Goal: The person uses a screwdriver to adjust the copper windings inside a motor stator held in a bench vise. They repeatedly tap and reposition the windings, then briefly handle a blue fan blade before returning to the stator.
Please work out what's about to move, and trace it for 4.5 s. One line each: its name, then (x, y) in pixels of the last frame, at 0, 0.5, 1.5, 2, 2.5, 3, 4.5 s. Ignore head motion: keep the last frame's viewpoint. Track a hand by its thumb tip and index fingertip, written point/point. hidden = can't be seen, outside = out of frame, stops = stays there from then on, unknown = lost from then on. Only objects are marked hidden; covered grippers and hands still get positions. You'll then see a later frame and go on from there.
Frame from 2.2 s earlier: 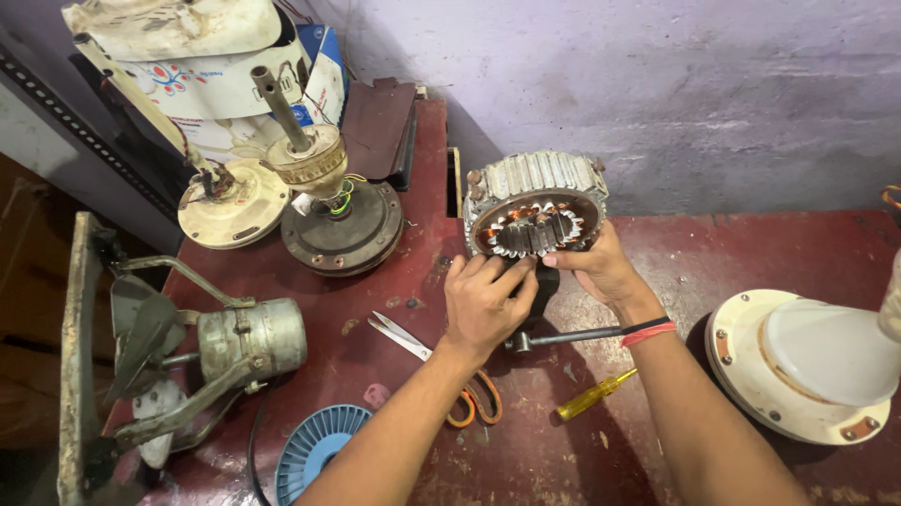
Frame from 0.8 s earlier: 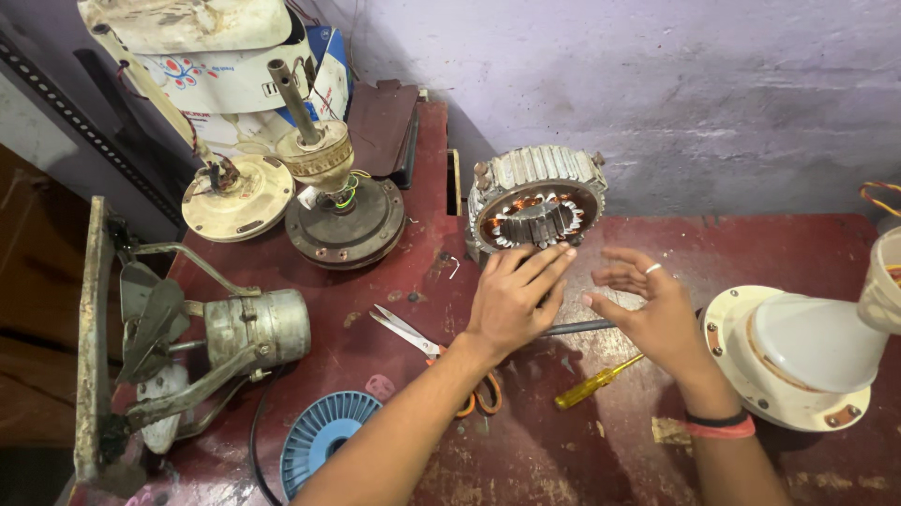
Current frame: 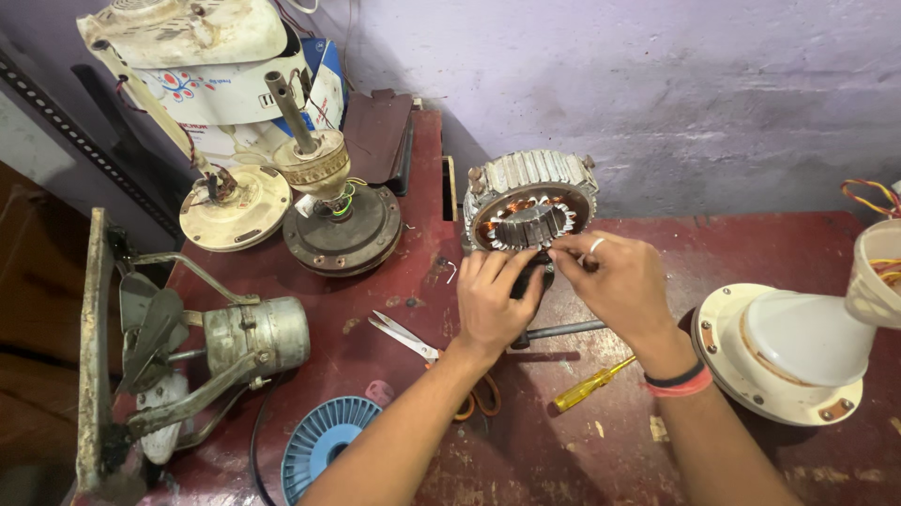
left hand: (541, 271)/(532, 249) (527, 256)/(519, 248) (529, 253)/(525, 235) (529, 253)/(522, 223) (539, 247)/(522, 211) (530, 252)/(512, 223) (554, 254)/(522, 216)
right hand: (553, 254)/(559, 242) (547, 239)/(551, 230) (559, 258)/(561, 251) (541, 237)/(551, 227) (569, 265)/(574, 260) (566, 262)/(570, 260) (585, 299)/(586, 301)

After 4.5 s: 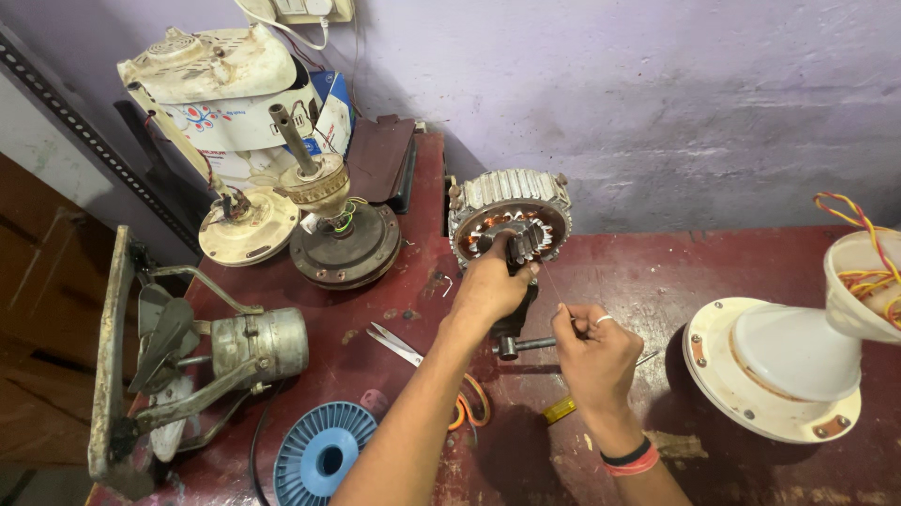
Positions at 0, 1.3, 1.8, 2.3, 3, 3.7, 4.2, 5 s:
left hand: (536, 266)/(508, 229) (537, 266)/(516, 234) (533, 262)/(514, 225) (534, 275)/(507, 221) (549, 313)/(527, 297) (565, 311)/(540, 294) (566, 286)/(534, 279) (553, 276)/(546, 288)
right hand: (563, 309)/(564, 310) (560, 307)/(563, 305) (564, 314)/(564, 314) (563, 270)/(593, 222) (533, 260)/(531, 217) (528, 267)/(522, 225) (530, 260)/(526, 224) (533, 259)/(526, 223)

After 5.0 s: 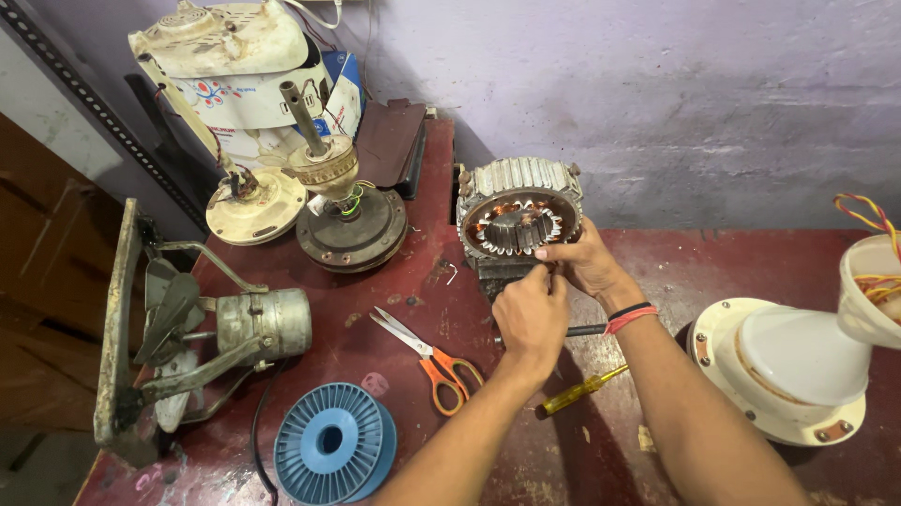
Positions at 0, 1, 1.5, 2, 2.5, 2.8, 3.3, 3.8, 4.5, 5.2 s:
yellow-handled screwdriver: (590, 384) (590, 384) (590, 384) (590, 384) (590, 384) (590, 384) (590, 384) (590, 384) (620, 405) (634, 370)
left hand: (559, 272)/(550, 284) (560, 260)/(557, 276) (550, 425)/(550, 420) (554, 300)/(533, 287) (563, 275)/(572, 284) (550, 431)/(554, 432) (534, 386)/(531, 359) (494, 359)/(493, 343) (509, 269)/(439, 220) (517, 277)/(461, 236)
right hand: (539, 254)/(534, 216) (541, 252)/(538, 227) (540, 253)/(533, 214) (542, 251)/(536, 209) (541, 249)/(535, 211) (539, 252)/(533, 210) (538, 257)/(536, 211) (588, 264)/(581, 226) (650, 428)/(642, 409) (604, 341)/(629, 337)

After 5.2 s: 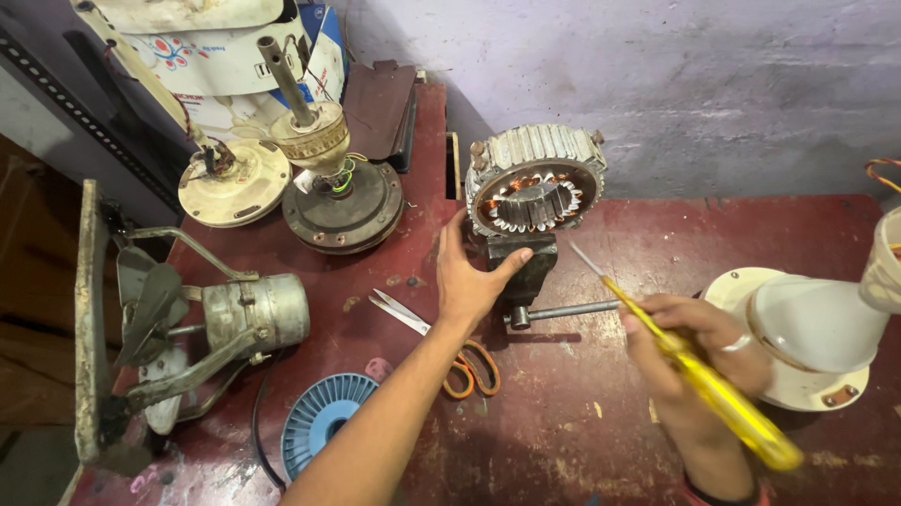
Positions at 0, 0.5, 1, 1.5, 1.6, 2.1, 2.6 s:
yellow-handled screwdriver: (676, 349) (601, 313) (579, 311) (554, 313) (551, 310) (538, 297) (547, 306)
left hand: (528, 252)/(465, 210) (502, 247)/(484, 244) (505, 251)/(500, 240) (504, 250)/(500, 239) (504, 250)/(500, 239) (503, 249)/(498, 241) (516, 257)/(513, 236)
right hand: (631, 317)/(660, 313) (573, 287)/(585, 282) (559, 282)/(570, 280) (538, 284)/(549, 280) (535, 281)/(547, 278) (525, 265)/(533, 267) (529, 278)/(539, 278)

